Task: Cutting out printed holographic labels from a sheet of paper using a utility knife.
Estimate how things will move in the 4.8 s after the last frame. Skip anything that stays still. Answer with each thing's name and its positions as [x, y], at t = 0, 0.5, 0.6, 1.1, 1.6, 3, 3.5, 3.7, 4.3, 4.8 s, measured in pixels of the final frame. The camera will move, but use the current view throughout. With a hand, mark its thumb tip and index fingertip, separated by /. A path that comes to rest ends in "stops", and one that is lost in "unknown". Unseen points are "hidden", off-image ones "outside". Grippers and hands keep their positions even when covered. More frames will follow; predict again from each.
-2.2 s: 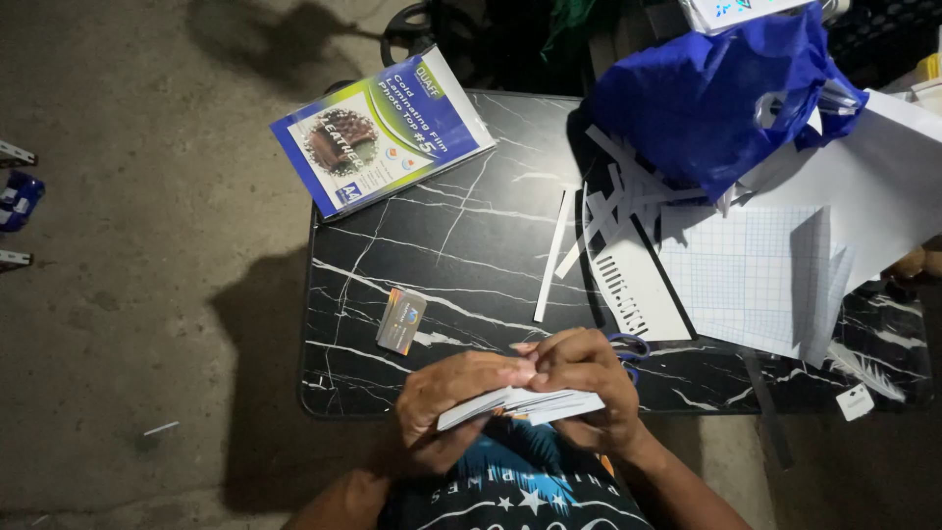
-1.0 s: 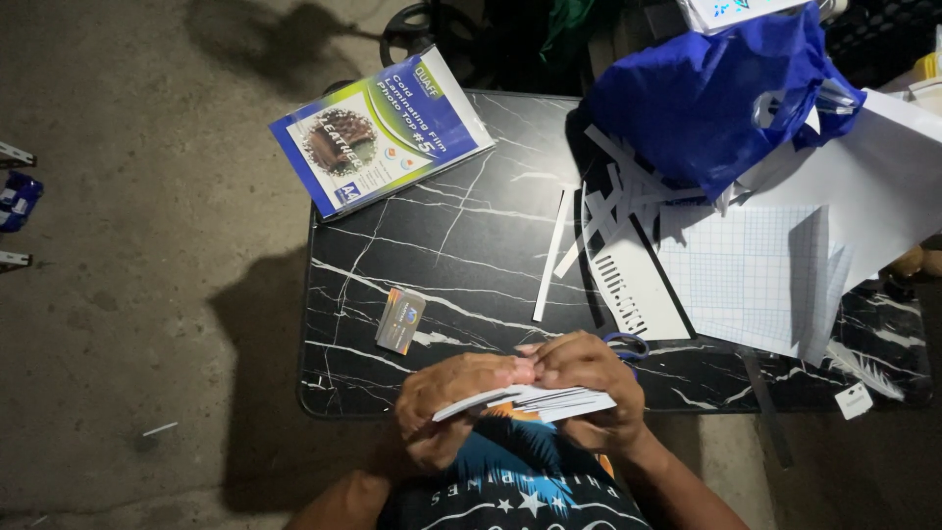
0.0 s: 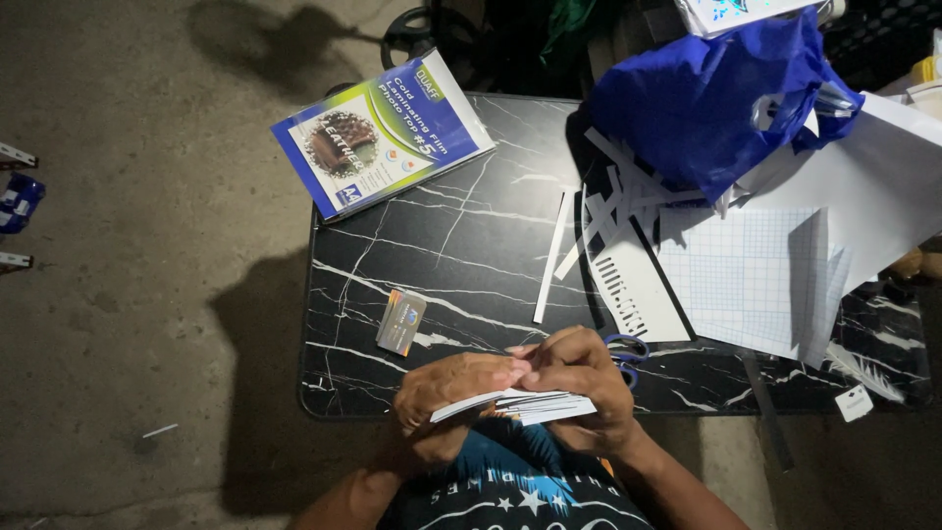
stack of gray and orange printed cards: [520, 405] [529, 390] [529, 390] [515, 399] [524, 390] [527, 386] [521, 389] [524, 389] [516, 397] [523, 387]
left hand: [493, 398]/[508, 377] [458, 392]/[498, 361] [460, 387]/[495, 362] [483, 398]/[503, 371] [463, 393]/[493, 363] [468, 382]/[497, 359] [469, 398]/[504, 366] [460, 399]/[498, 367] [492, 396]/[505, 373] [466, 398]/[498, 371]
right hand: [518, 413]/[526, 384] [533, 405]/[542, 376] [534, 406]/[544, 376] [524, 409]/[524, 377] [531, 404]/[541, 373] [537, 399]/[539, 372] [528, 399]/[529, 372] [540, 403]/[536, 377] [521, 411]/[525, 377] [533, 400]/[533, 368]

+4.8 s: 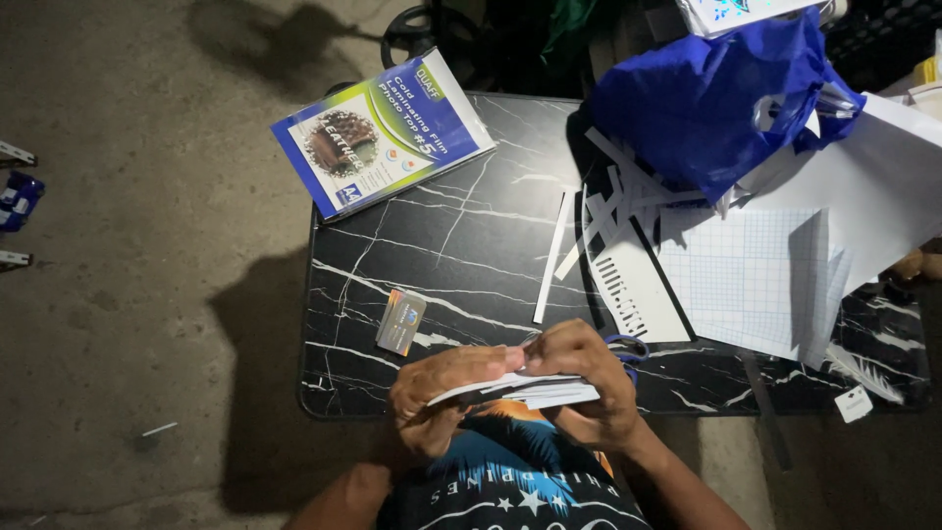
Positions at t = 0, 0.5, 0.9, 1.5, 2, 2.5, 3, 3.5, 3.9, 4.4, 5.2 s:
stack of gray and orange printed cards: [523, 389] [481, 328] [477, 372] [471, 362] [471, 369] [479, 373] [473, 377] [483, 351] [480, 325] [467, 331] [481, 325]
left hand: [465, 400]/[497, 373] [486, 337]/[495, 318] [480, 341]/[488, 325] [467, 321]/[486, 312] [464, 325]/[490, 319] [468, 339]/[485, 319] [467, 332]/[486, 324] [491, 372]/[496, 352] [470, 356]/[462, 322] [452, 338]/[459, 319] [464, 338]/[462, 321]
right hand: [532, 401]/[532, 369] [480, 365]/[499, 286] [483, 402]/[466, 297] [483, 408]/[488, 346] [488, 407]/[487, 345] [486, 416]/[478, 339] [484, 421]/[482, 358] [480, 420]/[480, 311] [501, 332]/[491, 314] [480, 368]/[474, 313] [507, 329]/[501, 314]

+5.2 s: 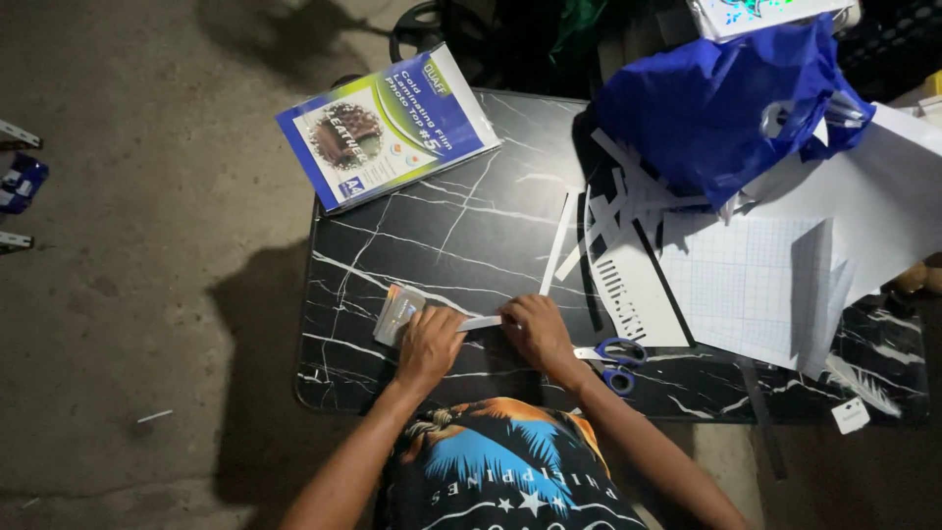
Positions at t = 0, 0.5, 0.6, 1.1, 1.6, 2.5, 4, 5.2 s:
stack of gray and orange printed cards: [481, 322] [469, 310] [471, 310] [465, 312] [460, 311] [467, 292] stops
stack of gray and orange printed cards: [397, 314] [397, 314] [397, 314] [399, 314] [404, 310] [445, 334] [481, 323] [478, 322]
left hand: [464, 335]/[463, 317] [468, 324]/[462, 325] [469, 325]/[465, 327] [418, 333]/[390, 314] [416, 328]/[397, 314] [440, 323]/[456, 307] [463, 339]/[475, 334] [470, 332]/[477, 332]
right hand: [507, 327]/[501, 312] [471, 346]/[481, 286] [473, 349]/[481, 293] [470, 335]/[473, 300] [451, 336]/[454, 311] [472, 322]/[482, 280] [506, 326]/[509, 301] [497, 332]/[501, 312]

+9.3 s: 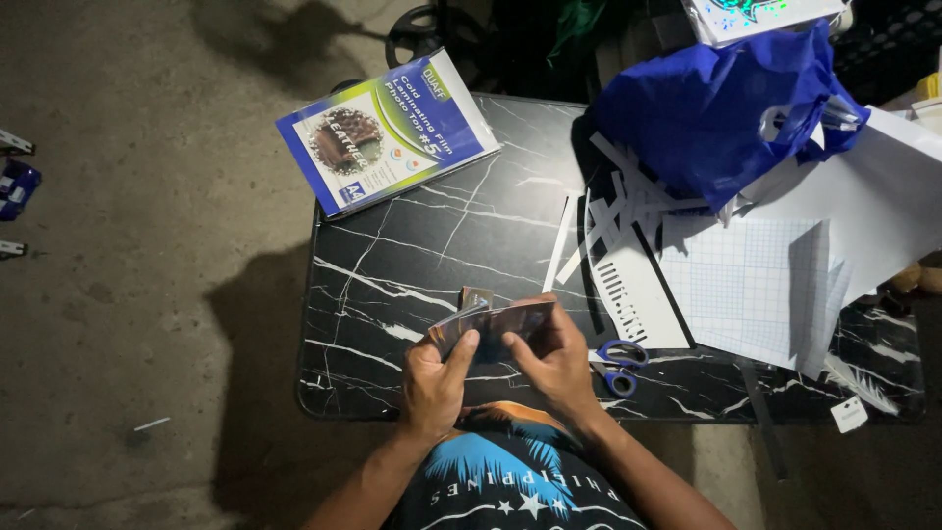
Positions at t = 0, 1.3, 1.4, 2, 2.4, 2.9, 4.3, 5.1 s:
stack of gray and orange printed cards: [477, 297] [477, 297] [477, 297] [477, 297] [477, 297] [477, 297] [477, 297] [466, 314]
stack of gray and orange printed cards: [492, 327] [496, 324] [495, 327] [492, 330] [497, 324] [460, 337] [448, 356] [404, 358]
left hand: [472, 335]/[483, 334] [456, 346]/[453, 374] [468, 335]/[480, 339] [472, 333]/[481, 335] [468, 334]/[486, 353] [451, 322]/[461, 302] [431, 319]/[465, 319] [375, 328]/[413, 332]
right hand: [503, 340]/[512, 313] [514, 331]/[524, 314] [511, 336]/[521, 314] [498, 342]/[506, 317] [507, 335]/[516, 310] [461, 399]/[468, 289] [464, 401]/[473, 353] [469, 349]/[466, 302]

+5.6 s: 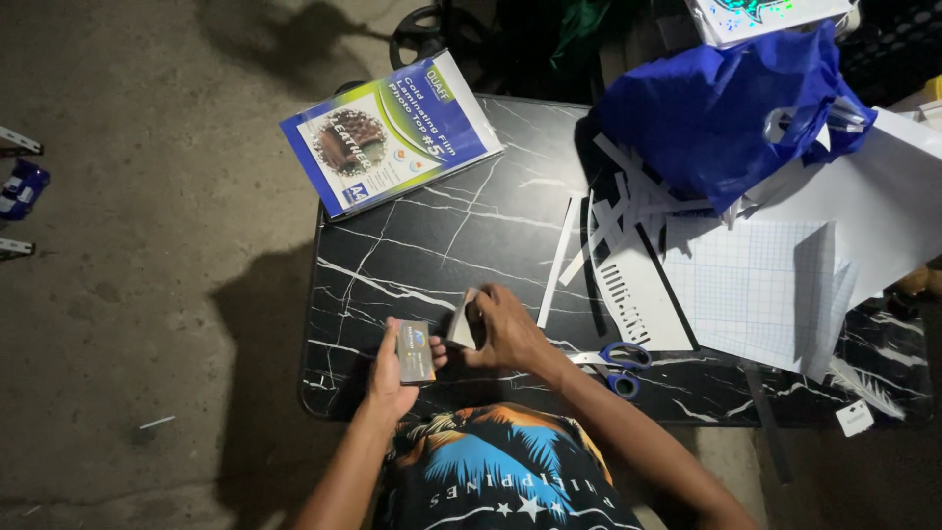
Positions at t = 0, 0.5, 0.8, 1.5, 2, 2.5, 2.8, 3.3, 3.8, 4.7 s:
stack of gray and orange printed cards: [465, 319] [451, 352] [464, 367] [483, 348] [472, 315] [460, 316] [465, 314] stops
stack of gray and orange printed cards: [415, 352] [441, 354] [455, 368] [480, 351] [471, 318] [458, 318] [464, 317] [475, 319] stops
left hand: [388, 321]/[425, 326] [426, 311]/[459, 315] [452, 327]/[463, 324] [475, 378]/[455, 357] [456, 333]/[456, 308] [454, 332]/[454, 305] [453, 331]/[452, 304] [454, 328]/[459, 309] [457, 323]/[460, 306] [473, 324]/[473, 304]
right hand: [467, 356]/[470, 298] [464, 398]/[464, 340] [472, 410]/[473, 356] [501, 355]/[486, 329] [481, 333]/[493, 278] [468, 353]/[472, 298] [482, 344]/[480, 295] [501, 324]/[500, 304] [476, 338]/[469, 291] [489, 333]/[487, 285]

